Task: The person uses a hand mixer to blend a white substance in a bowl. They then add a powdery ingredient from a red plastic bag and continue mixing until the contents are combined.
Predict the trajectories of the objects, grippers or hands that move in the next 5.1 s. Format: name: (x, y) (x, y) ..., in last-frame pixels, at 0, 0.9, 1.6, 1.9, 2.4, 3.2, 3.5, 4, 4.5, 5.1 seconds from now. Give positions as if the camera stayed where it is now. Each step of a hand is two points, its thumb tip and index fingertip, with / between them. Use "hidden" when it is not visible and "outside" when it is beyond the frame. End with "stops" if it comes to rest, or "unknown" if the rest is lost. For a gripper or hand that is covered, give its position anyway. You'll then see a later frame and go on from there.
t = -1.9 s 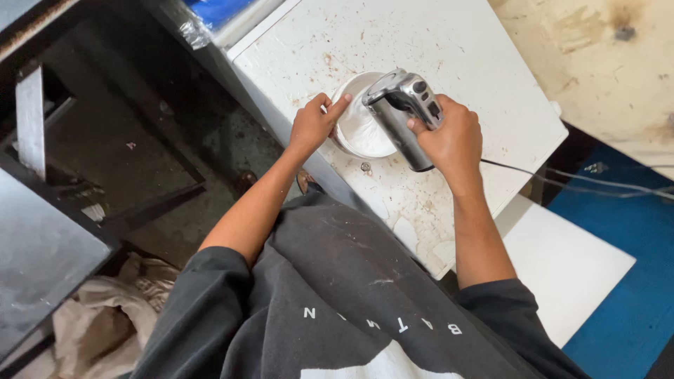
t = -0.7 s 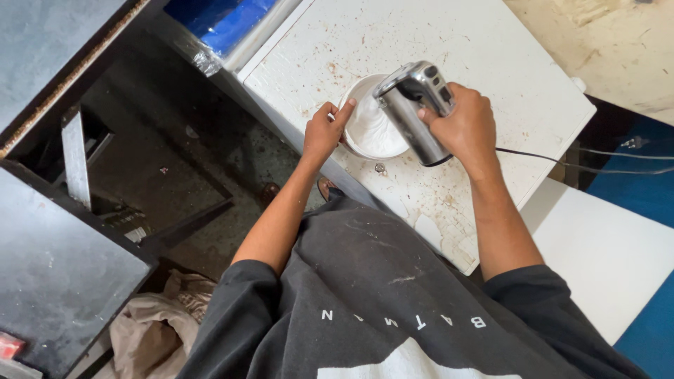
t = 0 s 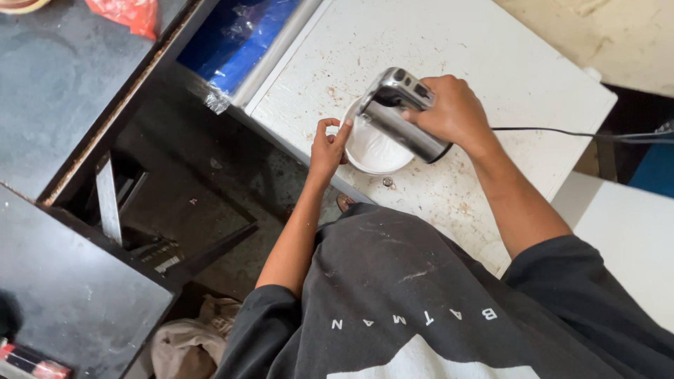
silver electric hand mixer: (403, 114) (430, 127) (416, 135) (412, 124) (406, 147) (421, 124) (405, 133) (410, 127) (416, 135) (411, 123)
right hand: (409, 119)/(414, 106) (432, 128)/(442, 114) (420, 140)/(430, 125) (416, 133)/(420, 117) (412, 158)/(413, 138) (423, 127)/(431, 112) (409, 142)/(416, 127) (417, 135)/(425, 120) (425, 140)/(427, 122) (418, 128)/(421, 107)

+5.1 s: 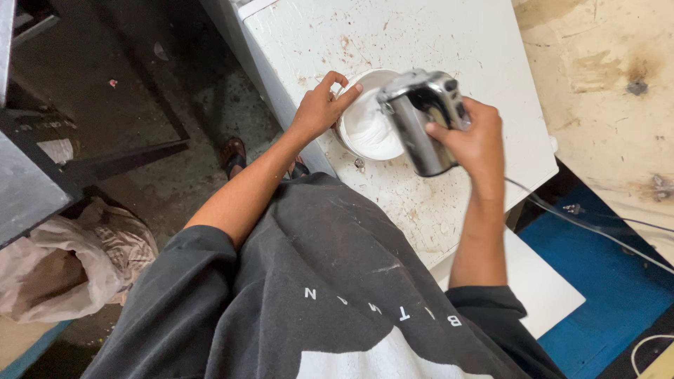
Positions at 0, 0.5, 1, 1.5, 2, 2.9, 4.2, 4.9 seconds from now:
silver electric hand mixer: (422, 120) (424, 120) (446, 138) (404, 107) (440, 141) (445, 123) (442, 121) (447, 153)
right hand: (427, 128)/(439, 109) (432, 127)/(443, 108) (452, 146)/(462, 131) (415, 117)/(420, 104) (449, 150)/(459, 135) (452, 132)/(466, 118) (445, 125)/(454, 122) (451, 161)/(458, 158)

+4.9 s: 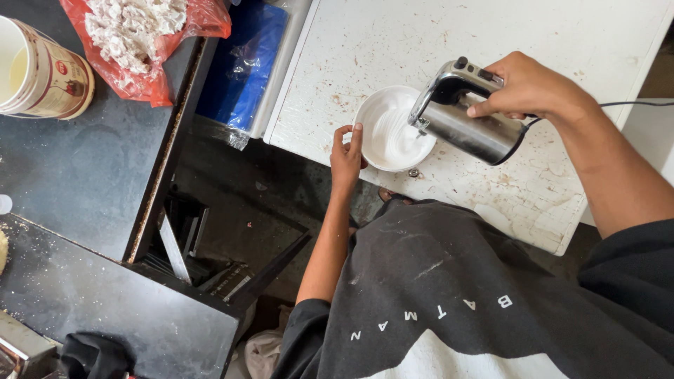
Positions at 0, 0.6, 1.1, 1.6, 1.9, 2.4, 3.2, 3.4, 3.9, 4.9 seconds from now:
silver electric hand mixer: (467, 112) (419, 98) (465, 103) (425, 104) (451, 121) (421, 117) (459, 129) (452, 108) (445, 107) (443, 121)
right hand: (475, 116)/(483, 106) (422, 104)/(426, 87) (466, 106)/(471, 87) (428, 109)/(434, 94) (460, 126)/(465, 111) (430, 121)/(436, 109) (474, 134)/(476, 118) (464, 115)/(464, 94) (451, 110)/(455, 93) (457, 125)/(455, 107)

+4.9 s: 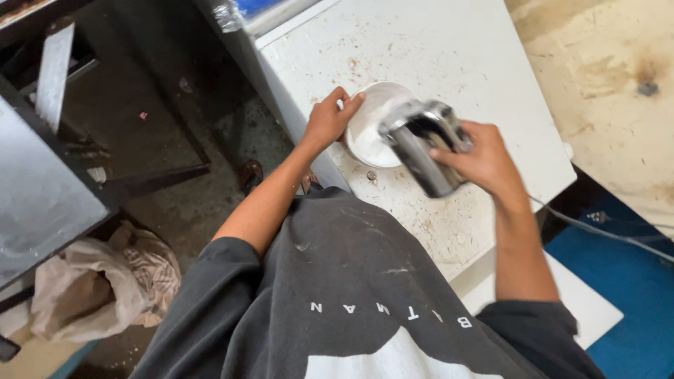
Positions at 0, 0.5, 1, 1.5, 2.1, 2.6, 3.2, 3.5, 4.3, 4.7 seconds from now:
silver electric hand mixer: (425, 145) (430, 118) (443, 156) (428, 143) (429, 138) (418, 134) (435, 122) (453, 148) (448, 161) (419, 133)
right hand: (434, 156)/(440, 141) (436, 126)/(445, 110) (449, 164)/(457, 147) (433, 158)/(443, 142) (433, 152)/(442, 136) (421, 142)/(431, 121) (439, 128)/(451, 116) (458, 156)/(469, 146) (454, 170)/(463, 155) (429, 148)/(434, 129)

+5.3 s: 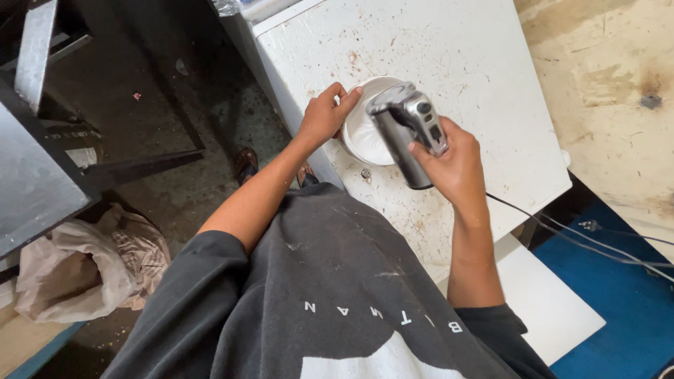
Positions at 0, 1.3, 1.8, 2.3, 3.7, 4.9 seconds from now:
silver electric hand mixer: (406, 133) (433, 156) (431, 120) (433, 113) (407, 138) (437, 127)
left hand: (359, 91)/(345, 111) (367, 90)/(352, 111) (366, 100)/(350, 111) (373, 98)/(356, 103) (352, 96)/(336, 104) (350, 98)/(338, 105)
right hand: (414, 149)/(421, 129) (434, 162)/(444, 153) (430, 121)/(441, 114) (434, 114)/(446, 110) (415, 152)/(419, 138) (440, 135)/(448, 122)

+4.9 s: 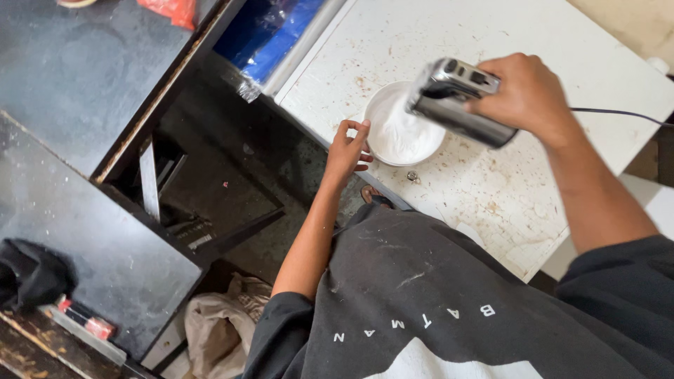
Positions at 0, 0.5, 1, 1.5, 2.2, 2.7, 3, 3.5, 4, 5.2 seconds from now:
silver electric hand mixer: (460, 102) (459, 102) (443, 107) (438, 103) (456, 105) (432, 112) (456, 96) (432, 114) (461, 88) (429, 99)
left hand: (367, 122)/(363, 131) (367, 121)/(361, 130) (368, 119)/(363, 129) (367, 115)/(362, 126) (370, 112)/(367, 123) (368, 108)/(365, 119) (369, 108)/(366, 118) (371, 110)/(367, 120) stops
right hand: (467, 108)/(470, 90) (465, 110)/(466, 95) (447, 116)/(453, 105) (448, 110)/(453, 89) (459, 107)/(463, 87) (442, 118)/(443, 95) (463, 98)/(468, 79) (441, 120)/(442, 100) (469, 92)/(476, 72) (439, 108)/(437, 89)

